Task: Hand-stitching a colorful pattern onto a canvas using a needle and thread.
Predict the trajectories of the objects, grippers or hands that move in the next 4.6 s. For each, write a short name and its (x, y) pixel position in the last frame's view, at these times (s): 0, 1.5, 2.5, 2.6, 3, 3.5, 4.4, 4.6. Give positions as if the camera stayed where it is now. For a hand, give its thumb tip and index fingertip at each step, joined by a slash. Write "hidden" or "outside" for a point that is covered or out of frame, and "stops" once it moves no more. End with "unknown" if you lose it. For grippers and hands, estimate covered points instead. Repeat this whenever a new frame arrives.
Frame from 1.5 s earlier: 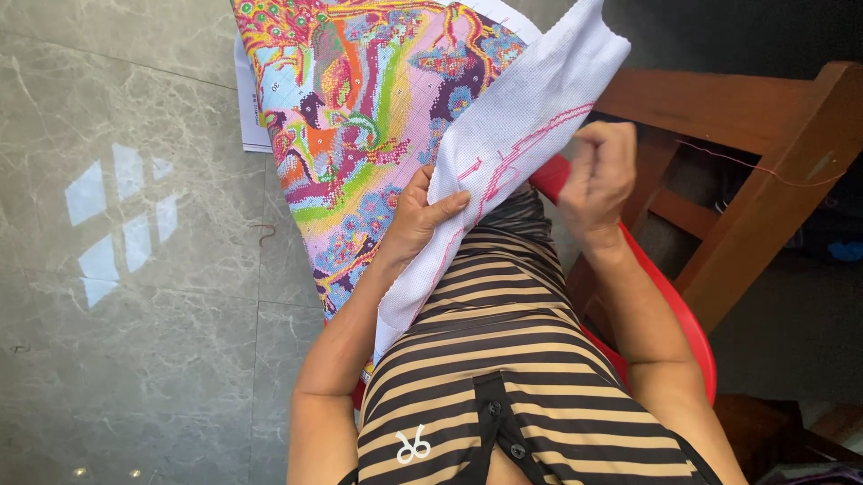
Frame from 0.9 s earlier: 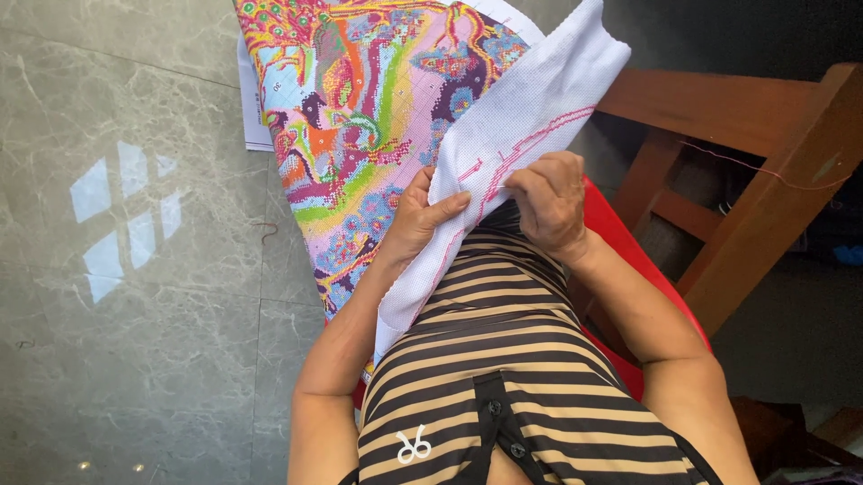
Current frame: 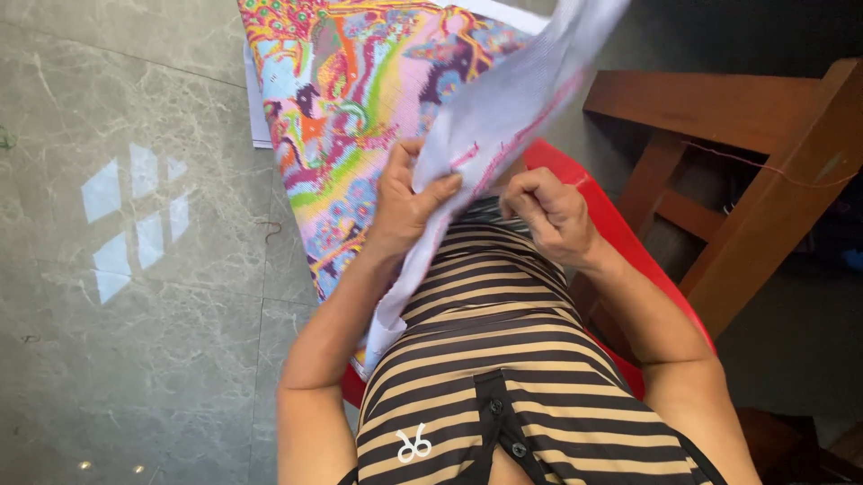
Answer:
colorful cross-stitch canvas: (405, 135) (216, 306) (406, 200) (416, 207) (434, 187) (436, 180) (425, 175) (422, 177)
needle with pink thread: (502, 197) hidden hidden hidden hidden hidden hidden (403, 254)
left hand: (451, 178)/(428, 150) (270, 408)/(238, 350) (364, 336)/(367, 316) (385, 340)/(392, 330) (443, 250)/(405, 210) (410, 277)/(336, 219) (419, 259)/(410, 271) (407, 270)/(400, 260)
right hand: (511, 193)/(508, 203) outside (501, 212)/(491, 209) (513, 221)/(513, 218) (496, 264)/(473, 230) (474, 251)/(472, 185) (486, 226)/(499, 168) (491, 228)/(497, 174)

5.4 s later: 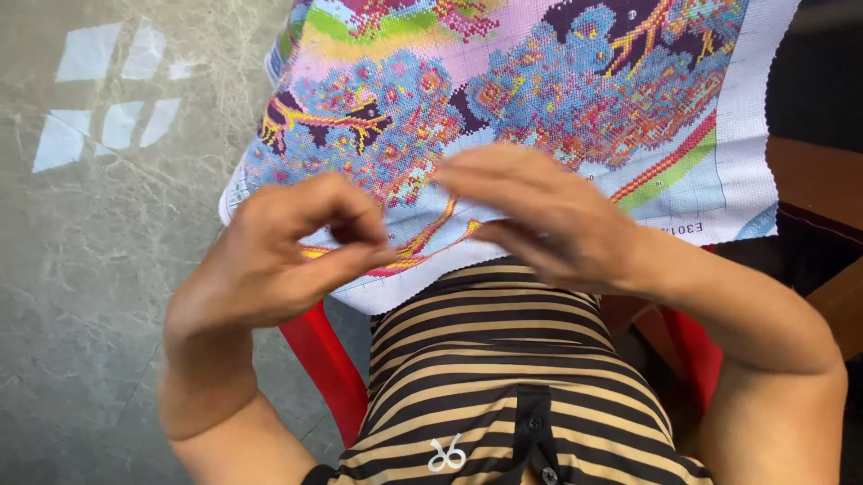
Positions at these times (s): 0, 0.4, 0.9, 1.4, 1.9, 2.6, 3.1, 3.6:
needle with pink thread: (399, 253) (481, 165) (683, 98) (554, 78) (499, 83) (470, 20) (449, 95) (427, 195)
left hand: (388, 251)/(372, 244) (475, 138)/(444, 103) (686, 138)/(675, 128) (546, 81)/(550, 80) (495, 82)/(493, 86) (468, 29)/(466, 39) (440, 93)/(436, 96) (398, 185)/(396, 189)
right hand: (474, 234)/(441, 182) (502, 174)/(499, 176) (704, 76)/(704, 76) (737, 268)/(727, 271) (554, 145)/(574, 84) (649, 116)/(657, 76) (714, 454)/(701, 459) outside

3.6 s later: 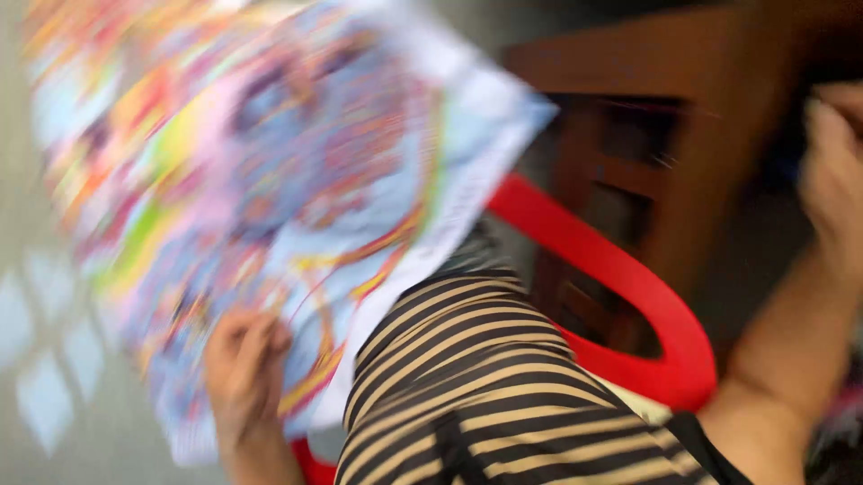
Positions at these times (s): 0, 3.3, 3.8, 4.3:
needle with pink thread: (297, 307) hidden hidden (204, 304)
left hand: (265, 321)/(265, 327) (158, 294)/(143, 295) outside (176, 316)/(172, 316)
right hand: (825, 106)/(823, 96) (513, 461)/(549, 415) (528, 335)/(551, 319) (259, 277)/(264, 272)

